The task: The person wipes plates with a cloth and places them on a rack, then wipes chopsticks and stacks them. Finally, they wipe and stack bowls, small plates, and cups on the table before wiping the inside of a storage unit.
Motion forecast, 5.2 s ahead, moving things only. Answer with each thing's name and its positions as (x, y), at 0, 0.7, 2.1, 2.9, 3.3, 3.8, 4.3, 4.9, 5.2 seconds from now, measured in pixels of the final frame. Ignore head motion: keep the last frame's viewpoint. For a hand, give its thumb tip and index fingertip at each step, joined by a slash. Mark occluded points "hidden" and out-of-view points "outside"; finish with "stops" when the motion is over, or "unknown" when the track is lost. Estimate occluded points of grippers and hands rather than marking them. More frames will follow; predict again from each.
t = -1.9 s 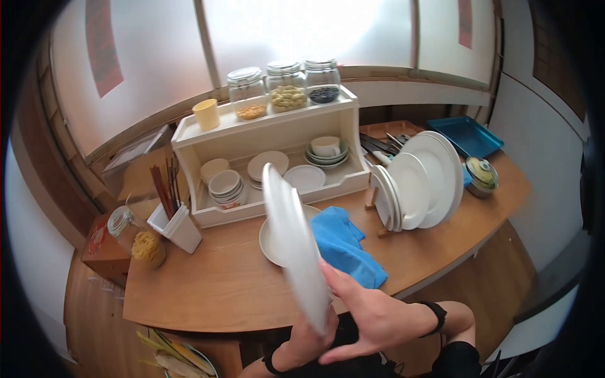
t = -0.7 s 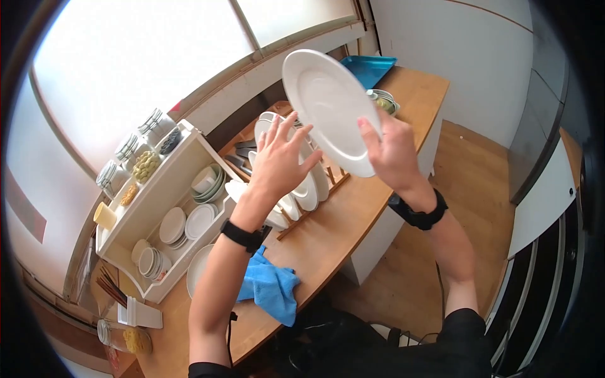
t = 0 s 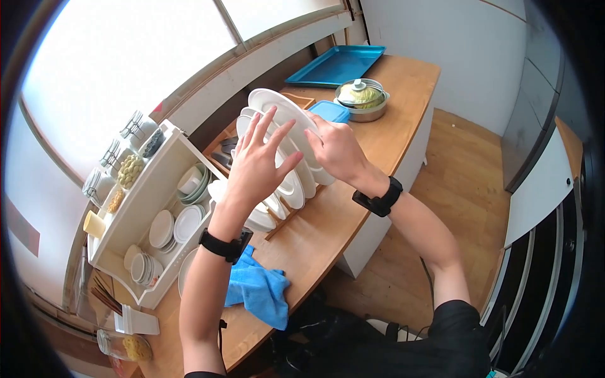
beige plate: (189, 269) (189, 269) (205, 277) (183, 301) (161, 289) (166, 292) (179, 307) (143, 323) (163, 312)
blue cloth: (257, 287) (257, 287) (226, 276) (165, 273) (166, 261) (190, 268) (221, 340) (231, 306) (231, 301)
left hand: (299, 156)/(293, 122) (300, 156)/(290, 120) (188, 292)/(183, 289) (164, 319)/(158, 302) (154, 317)/(145, 305) (173, 323)/(186, 314) (173, 333)/(171, 313) (143, 367)/(135, 349) (169, 359)/(167, 352)
right hand: (308, 132)/(304, 111) (303, 132)/(302, 118) (243, 294)/(232, 286) (187, 288)/(158, 270) (191, 271)/(175, 253) (197, 295)/(181, 269) (198, 317)/(171, 307) (212, 272)/(199, 253) (165, 300)/(173, 279)

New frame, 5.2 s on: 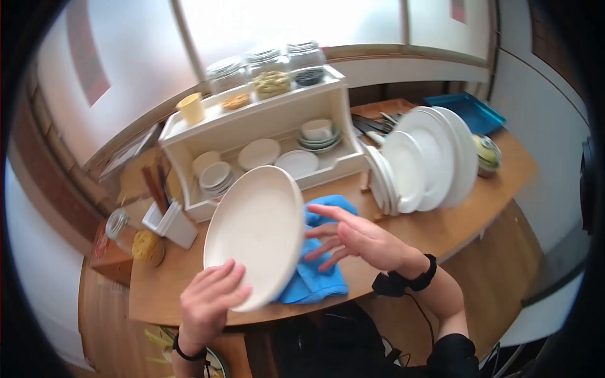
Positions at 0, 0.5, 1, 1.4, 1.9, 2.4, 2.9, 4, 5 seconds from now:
beige plate: (255, 237) (548, 161) (483, 153) (472, 159) (463, 167) (473, 175) hidden hidden hidden
blue cloth: (320, 263) (320, 263) (320, 263) (320, 263) (320, 263) (320, 263) (320, 263) (299, 246) (279, 235)
left hand: (239, 294)/(248, 287) (388, 228)/(407, 195) (384, 211)/(398, 184) (384, 210)/(399, 185) (380, 210)/(395, 186) (355, 226)/(367, 196) (268, 297)/(259, 254) (273, 282)/(269, 238) (232, 182)/(204, 168)
right hand: (330, 230)/(313, 211) (559, 195)/(570, 174) (495, 164)/(497, 145) (479, 153)/(480, 142) (470, 145)/(465, 148) (490, 155)/(490, 152) (321, 263)/(310, 238) (297, 235)/(291, 226) (288, 228)/(295, 218)

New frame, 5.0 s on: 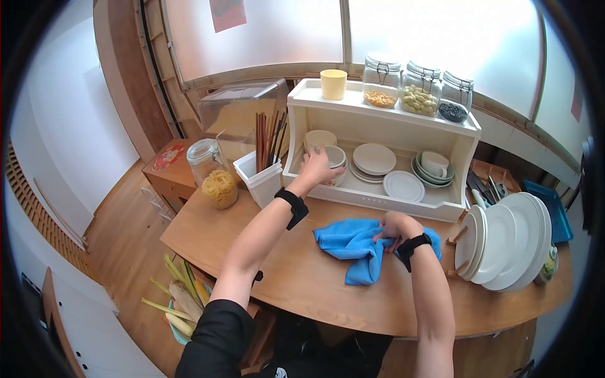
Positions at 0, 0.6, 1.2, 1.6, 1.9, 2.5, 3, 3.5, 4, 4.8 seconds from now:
blue cloth: (364, 246) (363, 246) (363, 246) (364, 246) (364, 246) (368, 249) (373, 259) (374, 265) (382, 264) (381, 283)
bundle of brown and black chopsticks: (268, 146) (268, 146) (268, 144) (266, 134) (245, 109) (335, 202) (366, 211) (366, 244) (320, 234) (309, 220)
left hand: (343, 173)/(320, 145) (288, 151)/(253, 132) (277, 147)/(265, 141) (276, 125)/(269, 131) (249, 89)/(251, 98) (357, 179)/(346, 193) (388, 195)/(383, 207) (381, 250)/(377, 239) (335, 246)/(331, 233) (322, 224)/(316, 216)
right hand: (374, 243)/(384, 236) (375, 243)/(383, 237) (373, 242)/(384, 239) (373, 242)/(382, 241) (374, 243)/(381, 239) (375, 248)/(382, 243) (388, 204)/(390, 202) (399, 260)/(405, 247) (405, 275)/(404, 267) (412, 321)/(411, 312)

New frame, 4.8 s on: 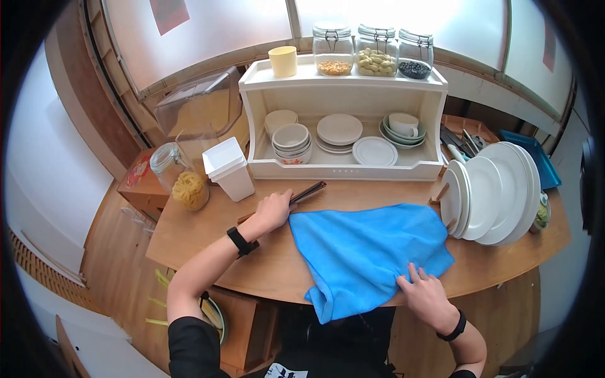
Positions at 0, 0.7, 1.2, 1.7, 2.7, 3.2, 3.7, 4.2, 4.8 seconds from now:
blue cloth: (369, 255) (368, 260) (372, 258) (374, 262) (366, 263) (369, 267) (357, 262) (358, 237) (361, 266)
single black chopstick: hidden hidden (317, 205) (364, 244) (358, 253) (358, 253) (358, 253) hidden hidden
left hand: (297, 206)/(289, 198) (296, 208)/(288, 193) (319, 208)/(318, 190) (362, 255)/(370, 221) (325, 313)/(302, 278) (314, 312)/(300, 278) (281, 271)/(255, 237) (336, 258)/(343, 228) (331, 289)/(334, 281)
right hand: (409, 289)/(405, 279) (413, 288)/(410, 282) (414, 289)/(411, 283) (411, 292)/(410, 282) (428, 289)/(448, 267) (442, 300)/(451, 282) (451, 256)/(456, 244) (387, 253)/(382, 238) (376, 301)/(378, 281)

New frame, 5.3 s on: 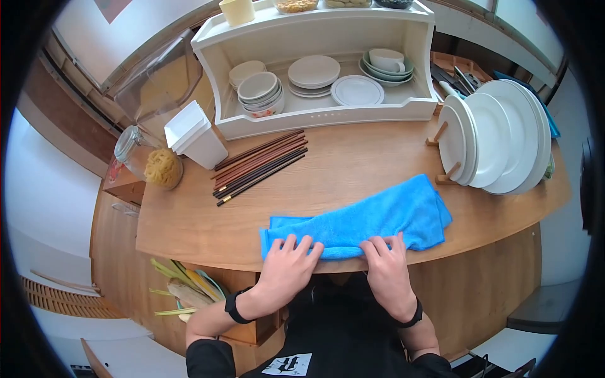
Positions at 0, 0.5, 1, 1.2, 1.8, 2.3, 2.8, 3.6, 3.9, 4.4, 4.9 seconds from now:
blue cloth: (357, 227) (354, 230) (355, 229) (353, 231) (354, 231) (344, 232) (346, 224) (349, 237) (352, 234) (347, 227) (361, 212)
single black chopstick: hidden hidden hidden hidden hidden hidden hidden (338, 217) (336, 220) (327, 224) (315, 230)
left hand: (315, 259)/(316, 249) (299, 256)/(300, 247) (311, 255)/(309, 241) (294, 243)/(269, 220) (300, 256)/(270, 218) (290, 243)/(279, 202) (302, 237)/(306, 190) (303, 221)/(302, 202) (312, 223)/(310, 209) (329, 232)/(324, 227) (275, 235)/(278, 236)
right hand: (368, 258)/(363, 247) (387, 252)/(384, 245) (374, 256)/(374, 249) (396, 244)/(402, 230) (402, 251)/(412, 216) (397, 240)/(394, 203) (387, 233)/(379, 193) (408, 223)/(408, 218) (402, 235)/(411, 223) (380, 229)/(373, 207) (396, 230)/(390, 214)

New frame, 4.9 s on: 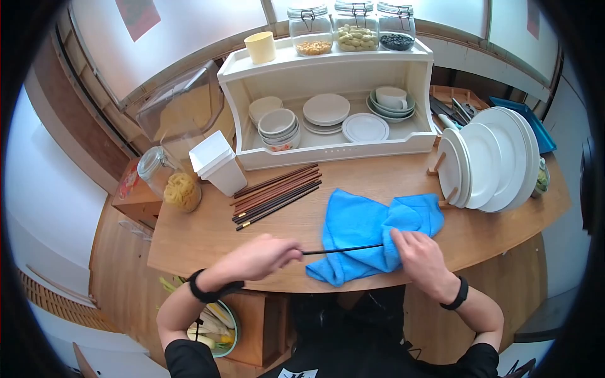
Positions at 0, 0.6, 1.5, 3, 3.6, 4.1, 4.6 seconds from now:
blue cloth: (371, 234) (378, 244) (377, 245) (362, 238) (371, 247) (350, 176) (365, 246)
single black chopstick: (331, 250) (173, 170) (141, 140) (198, 155) stops
left hand: (296, 254)/(298, 256) (137, 164)/(139, 168) (173, 169)/(171, 155) (327, 277)/(330, 247) (285, 267)/(289, 253) (215, 177)/(224, 160) (277, 293)/(280, 285)
right hand: (402, 249)/(396, 235) (414, 266)/(419, 260) (410, 269)/(415, 262) (413, 267)/(417, 261) (466, 228)/(459, 216) (496, 147)/(487, 134) (461, 262)/(459, 262)

